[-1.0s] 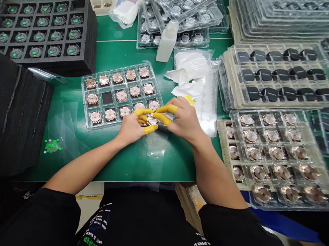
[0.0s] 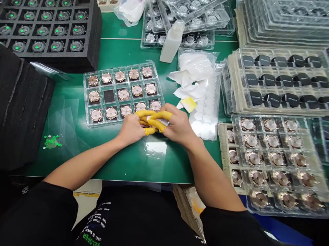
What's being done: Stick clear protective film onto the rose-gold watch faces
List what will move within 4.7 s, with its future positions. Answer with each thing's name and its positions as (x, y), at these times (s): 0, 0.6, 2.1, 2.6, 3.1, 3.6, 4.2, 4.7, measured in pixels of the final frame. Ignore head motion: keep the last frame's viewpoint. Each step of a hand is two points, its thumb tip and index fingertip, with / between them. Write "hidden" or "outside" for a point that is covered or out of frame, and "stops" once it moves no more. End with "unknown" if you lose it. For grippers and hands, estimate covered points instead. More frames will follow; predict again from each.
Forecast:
small white wiping cloth: (162, 122) hidden (176, 108) stops
clear film backing sheet: (154, 154) (154, 154) (163, 134) (163, 136) stops
right hand: (156, 121)/(154, 120) (162, 111)/(163, 110) (155, 121)/(157, 120) (157, 121)/(157, 121) stops

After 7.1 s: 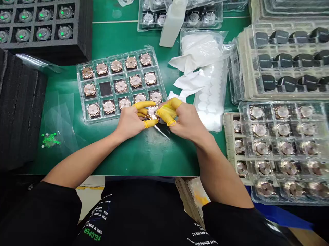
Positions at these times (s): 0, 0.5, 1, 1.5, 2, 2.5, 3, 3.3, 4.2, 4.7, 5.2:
rose-gold watch case: (153, 113) (153, 111) (153, 110) (155, 110) (109, 82) (107, 84) (105, 87) stops
rose-gold watch case: (89, 90) (89, 90) (89, 90) (89, 90) (89, 90) (110, 95) (135, 102) (156, 108) (155, 110) (154, 110) (151, 112)
small yellow pad: (164, 111) (167, 108) (169, 102) (172, 96) (175, 90) stops
small white wiping cloth: (173, 96) (173, 96) (173, 96) (173, 96) (173, 96) (173, 96) (173, 96) (173, 96) (173, 96) (190, 95) (154, 111)
clear film backing sheet: (162, 131) (162, 132) (162, 128) (161, 124) (155, 129) (159, 128) (162, 127) (165, 127) (175, 121) (169, 123) (161, 144)
left hand: (157, 123)/(156, 106) (157, 123)/(156, 104) (158, 123)/(155, 104) (158, 122)/(157, 103) (158, 122)/(156, 111) (152, 114)/(152, 112) (154, 118)/(151, 110) (160, 121)/(155, 102) (158, 121)/(154, 103) stops
right hand: (161, 114)/(163, 113) (163, 108)/(163, 109) (163, 117)/(158, 123) (165, 105)/(167, 91) (111, 83)/(111, 78) (94, 87)/(90, 88) (105, 87)/(106, 75) (150, 111)/(153, 102) (196, 79)/(200, 76) (180, 92)/(182, 93) (154, 110)/(153, 111)

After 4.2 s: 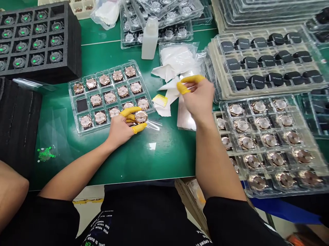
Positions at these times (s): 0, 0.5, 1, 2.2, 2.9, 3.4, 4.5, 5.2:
rose-gold watch case: (141, 118) (140, 117) (137, 119) (139, 121) (144, 123) (144, 124) (139, 118) (138, 118)
small white wiping cloth: (163, 109) (169, 101) (140, 118) (155, 120) (175, 91) stops
clear film backing sheet: (153, 127) (148, 129) (143, 149) stops
left hand: (146, 127)/(142, 111) (146, 127)/(142, 111) (146, 129)/(143, 112) (147, 130)/(144, 113) (147, 130)/(145, 115) (149, 133)/(148, 116) (146, 127)/(142, 110) (146, 128)/(142, 111)
right hand: (177, 86)/(181, 83) (162, 99)/(165, 99) (141, 117)/(140, 118) (140, 119)/(142, 118) (151, 119)/(149, 117) (153, 112)/(152, 114) (146, 116)/(146, 117) (145, 116)/(146, 117)

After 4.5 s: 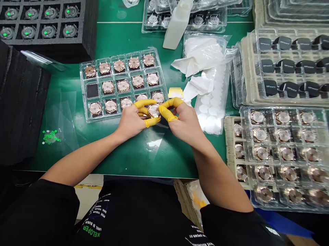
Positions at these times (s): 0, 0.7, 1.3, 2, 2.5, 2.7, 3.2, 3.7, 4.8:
rose-gold watch case: (154, 111) (154, 110) (155, 111) (154, 111) (155, 113) (157, 114) (155, 92) (90, 90) (91, 89)
rose-gold watch case: (149, 60) (149, 60) (149, 60) (149, 60) (149, 60) (149, 60) (149, 60) (149, 60) (161, 97)
clear film backing sheet: (154, 143) (154, 143) (154, 143) (154, 132) (156, 135) (158, 135) (141, 148) stops
left hand: (159, 122)/(156, 103) (158, 122)/(156, 104) (159, 122)/(156, 105) (159, 122)/(157, 104) (158, 125)/(160, 106) (160, 127)/(160, 107) (163, 125)/(163, 112) (152, 117)/(154, 108) (162, 123)/(159, 107)
right hand: (161, 110)/(160, 111) (159, 110)/(160, 111) (191, 84)/(184, 99) (155, 105)/(159, 114) (154, 117)/(158, 110) (150, 121)/(158, 112) (150, 89)/(154, 87) (98, 83)/(95, 77) (147, 93)/(160, 77)

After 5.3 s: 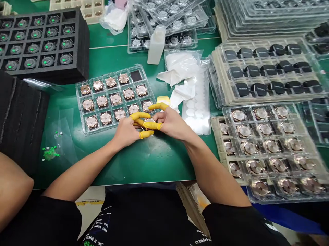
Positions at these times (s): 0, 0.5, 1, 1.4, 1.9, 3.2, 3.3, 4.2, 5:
small white wiping cloth: (181, 94) (176, 100) (164, 28) (163, 30) (154, 119) (161, 125) (159, 121) (161, 125) (159, 118)
clear film backing sheet: (148, 139) (157, 127) (148, 150) stops
right hand: (146, 126)/(150, 111) (169, 98)/(170, 96) (162, 29)/(162, 21) (162, 35)/(163, 27) (152, 119)/(151, 119) (149, 123)/(149, 122) stops

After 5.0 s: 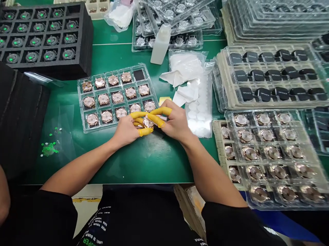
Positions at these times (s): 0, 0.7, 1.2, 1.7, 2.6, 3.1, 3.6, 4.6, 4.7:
rose-gold watch case: (148, 122) (149, 122) (149, 119) (148, 120) (149, 121) (149, 121) (143, 113) (149, 123) (148, 121)
small white wiping cloth: (160, 118) (164, 95) stops
clear sheet of round protective films: hidden (201, 114) (201, 114) (201, 114) (203, 112) (217, 131) (147, 153) (151, 158) (151, 157)
left hand: (153, 134)/(151, 117) (153, 131)/(150, 115) (154, 131)/(148, 113) (153, 132)/(149, 114) (153, 132)/(150, 114) (153, 133)/(152, 114) (150, 125)/(143, 105) (156, 134)/(150, 114) (155, 132)/(149, 113)
right hand: (150, 121)/(150, 120) (169, 106)/(171, 98) unknown

